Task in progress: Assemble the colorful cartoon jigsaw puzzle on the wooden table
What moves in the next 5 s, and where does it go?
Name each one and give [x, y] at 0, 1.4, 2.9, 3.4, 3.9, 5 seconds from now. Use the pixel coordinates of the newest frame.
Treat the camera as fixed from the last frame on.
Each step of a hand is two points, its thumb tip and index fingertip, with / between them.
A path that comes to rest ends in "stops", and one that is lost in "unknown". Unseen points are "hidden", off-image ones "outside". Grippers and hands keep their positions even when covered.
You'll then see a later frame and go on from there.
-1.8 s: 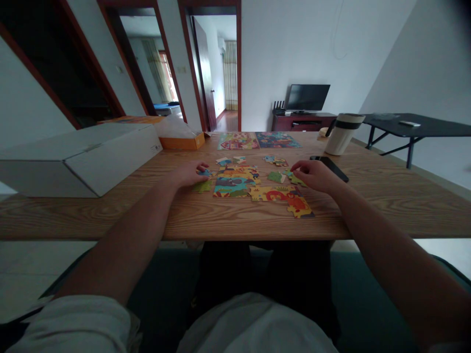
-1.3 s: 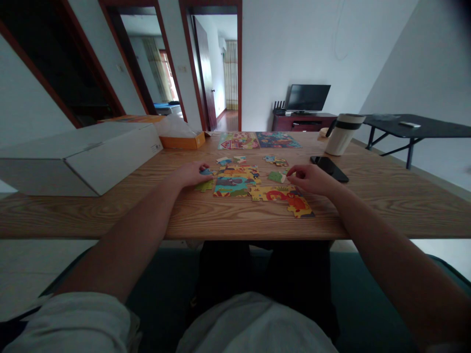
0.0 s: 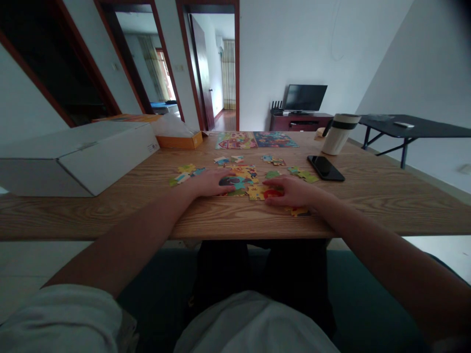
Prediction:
puzzle section with blue animal: [234, 181] [228, 189] [224, 199] stops
left hand: [235, 189]/[235, 176] [252, 181]/[249, 171] [251, 193]/[249, 183] [253, 198]/[257, 193] [250, 203]/[256, 198] [250, 199]/[257, 193]
right hand: [267, 201]/[262, 184] [271, 200]/[269, 188] [271, 199]/[271, 187] [273, 200]/[258, 197] [274, 201]/[258, 198] [270, 196]/[262, 192]

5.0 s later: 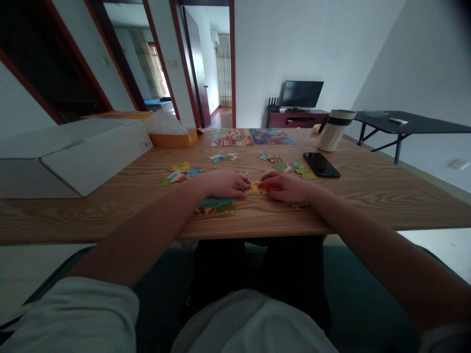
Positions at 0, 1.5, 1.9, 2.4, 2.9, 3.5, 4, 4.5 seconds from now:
puzzle section with blue animal: [220, 198] [223, 189] [224, 188] [224, 186] stops
puzzle section with orange lion: [272, 190] [271, 183] [271, 182] [273, 180] stops
left hand: [246, 197]/[253, 191] [246, 189]/[251, 183] stops
right hand: [266, 194]/[257, 190] [265, 193]/[262, 175] [264, 187]/[261, 173] [270, 172]/[267, 169] [278, 162]/[271, 164] [309, 139]/[298, 149] [316, 137]/[308, 146] [313, 140]/[306, 146]

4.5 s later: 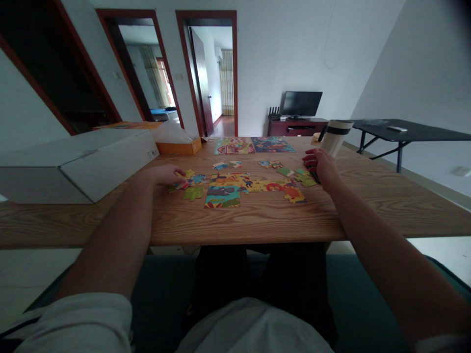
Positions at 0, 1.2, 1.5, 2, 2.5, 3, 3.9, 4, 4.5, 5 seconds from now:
orange and yellow-green puzzle piece: hidden [177, 187] [177, 187] [177, 187] [177, 187] [175, 186] [210, 179] [211, 183] [208, 184] [226, 177]
blue, pink and white puzzle piece: [181, 183] [193, 174] [199, 172] [177, 166] [199, 179] stops
left hand: [188, 182]/[184, 179] [194, 171]/[191, 168] [198, 169]/[196, 164] [178, 161]/[176, 156] [183, 169]/[181, 161] [183, 189]/[182, 175] [209, 170]/[213, 163] [210, 175]/[215, 173] [207, 178]/[205, 183] [227, 174]/[225, 178]
right hand: [313, 148]/[307, 154] [308, 151]/[302, 157] [306, 152]/[301, 158] [305, 154]/[300, 159] [304, 154]/[299, 161] [301, 157]/[297, 163] [299, 157]/[294, 169] [298, 157]/[294, 170] [297, 159]/[293, 171] [281, 168]/[283, 174]

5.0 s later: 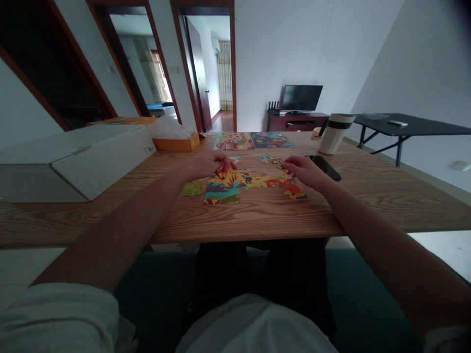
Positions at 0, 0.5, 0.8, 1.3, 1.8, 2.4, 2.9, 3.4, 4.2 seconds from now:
orange and yellow-green puzzle piece: [224, 173] [269, 186] [273, 190] [284, 194] stops
blue, pink and white puzzle piece: [197, 175] [197, 175] [197, 175] [197, 175] [197, 175] [197, 175] [190, 168] [194, 165] [211, 167]
left hand: [226, 170]/[224, 173] [264, 172]/[278, 163] [279, 201]/[277, 182] [281, 199]/[283, 197] [284, 199]/[290, 199] [226, 147]/[227, 146] [195, 173]/[193, 164] [198, 170]/[199, 158] [211, 161]/[211, 159]
right hand: [281, 164]/[282, 169] [283, 172]/[283, 175] [284, 174]/[284, 176] [285, 175]/[283, 178] [285, 172]/[284, 176] [293, 162]/[292, 168] [291, 165]/[290, 169] [289, 166]/[288, 171] [288, 168]/[288, 171]

